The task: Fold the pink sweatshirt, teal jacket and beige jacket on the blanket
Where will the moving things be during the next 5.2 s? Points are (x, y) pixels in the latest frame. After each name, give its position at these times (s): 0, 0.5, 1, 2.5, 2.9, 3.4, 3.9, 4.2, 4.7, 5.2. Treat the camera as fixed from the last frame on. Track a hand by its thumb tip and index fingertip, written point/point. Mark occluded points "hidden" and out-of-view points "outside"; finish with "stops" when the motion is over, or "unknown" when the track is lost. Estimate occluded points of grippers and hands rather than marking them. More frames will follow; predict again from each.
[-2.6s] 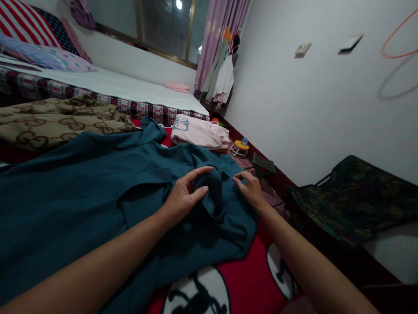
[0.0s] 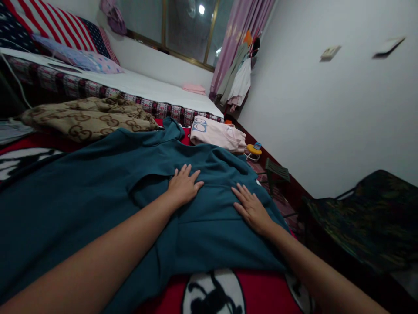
teal jacket: (153, 190) (151, 184) (155, 189) (165, 185) (164, 176) (159, 178) (160, 178) (162, 180) (160, 180) (164, 181)
left hand: (205, 182)/(200, 171) (197, 178)/(193, 168) (197, 188)/(196, 174) (102, 170)/(106, 171) (123, 167)/(134, 165) (123, 161)/(136, 160) (118, 150)/(117, 161) (126, 180)/(112, 181) (109, 176)/(101, 173) (155, 184)/(153, 180)
right hand: (234, 205)/(232, 189) (222, 183)/(220, 173) (215, 185)/(215, 174) (272, 179)/(265, 177) (244, 179)/(241, 173) (154, 170)/(164, 169) (189, 150)/(191, 142) (205, 181)/(206, 176) (220, 182)/(220, 177) (196, 190)/(192, 189)

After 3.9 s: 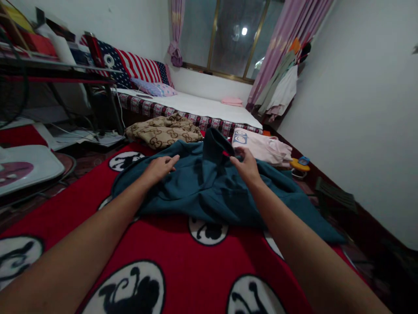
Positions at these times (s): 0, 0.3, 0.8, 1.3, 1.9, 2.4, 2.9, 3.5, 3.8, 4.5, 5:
left hand: (180, 156)/(176, 164) (184, 181)/(173, 180) (172, 175)/(167, 173) (203, 188)/(200, 183) (205, 174)/(200, 175) (204, 173)/(200, 175) (210, 175)/(207, 176) (225, 219)/(231, 217) (225, 219)/(235, 217) (221, 237)/(226, 241) (225, 214)/(233, 205)
right hand: (233, 161)/(235, 153) (247, 192)/(248, 188) (263, 197)/(263, 191) (237, 200)/(233, 198) (243, 182)/(240, 181) (258, 194)/(252, 191) (251, 186)/(249, 182) (284, 200)/(290, 191) (283, 196)/(281, 193) (309, 179)/(307, 176) (290, 190)/(294, 185)

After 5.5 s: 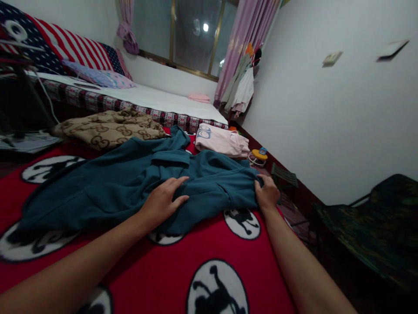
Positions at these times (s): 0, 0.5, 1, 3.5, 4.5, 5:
teal jacket: (160, 179) (159, 179) (167, 178) (165, 180) (163, 182) (170, 181)
left hand: (188, 196)/(190, 178) (183, 191)/(190, 188) (182, 194)/(191, 188) (126, 163)/(124, 163) (125, 195)/(128, 189) (164, 184)/(163, 183)
right hand: (259, 181)/(260, 175) (242, 182)/(242, 173) (231, 179)/(229, 177) (231, 146)/(227, 151) (245, 167)/(244, 164) (235, 173)/(238, 170)

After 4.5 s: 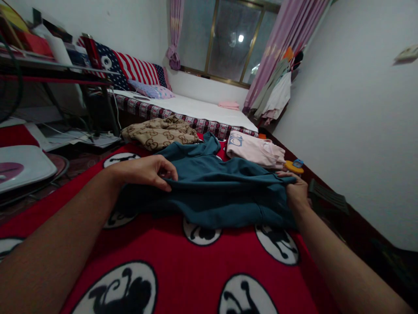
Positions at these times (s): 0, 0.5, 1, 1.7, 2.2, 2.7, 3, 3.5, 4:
left hand: (172, 192)/(173, 187) (201, 186)/(198, 185) (173, 207)/(182, 195) (170, 168)/(173, 168) (170, 159)/(171, 158) (182, 172)/(181, 170) (175, 183)/(171, 177) (170, 166)/(166, 171) (183, 169)/(184, 161)
right hand: (282, 180)/(280, 177) (268, 186)/(272, 182) unknown

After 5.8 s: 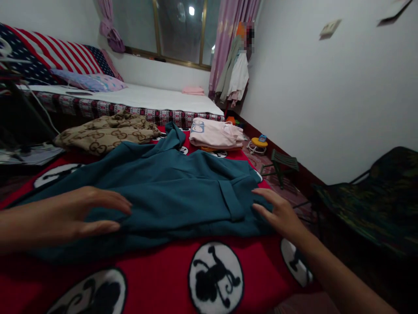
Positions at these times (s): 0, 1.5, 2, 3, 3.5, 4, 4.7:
teal jacket: (160, 194) (154, 189) (154, 187) (156, 187) (156, 188) (155, 189) (150, 189)
left hand: (116, 225)/(125, 211) (196, 202)/(198, 196) (196, 201)/(199, 193) (195, 200)/(199, 192) (191, 190)/(197, 190) (195, 196)/(198, 182) (184, 181)/(175, 157)
right hand: (255, 204)/(251, 193) (246, 183)/(250, 170) (242, 151)/(244, 150) (251, 141)/(245, 138) (210, 194)/(207, 194) (238, 178)/(244, 172) (219, 193)/(214, 194)

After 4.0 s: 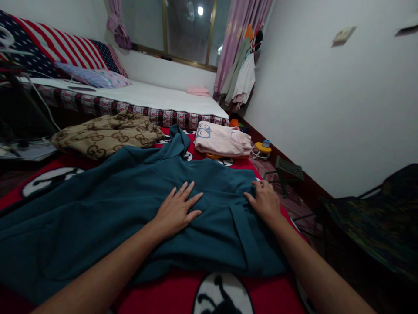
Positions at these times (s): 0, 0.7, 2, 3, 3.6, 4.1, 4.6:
teal jacket: (157, 201) (152, 204) (142, 206) (146, 205) (145, 204) (143, 203) (150, 206)
left hand: (200, 212)/(203, 195) (189, 194)/(180, 168) (179, 188)/(181, 183) (178, 192)/(180, 188) unknown
right hand: (246, 192)/(253, 185) (230, 215)/(224, 215) (249, 216)/(238, 213) (192, 243)/(192, 236) (183, 254)/(164, 228) (199, 241)/(193, 243) (264, 176)/(262, 171)

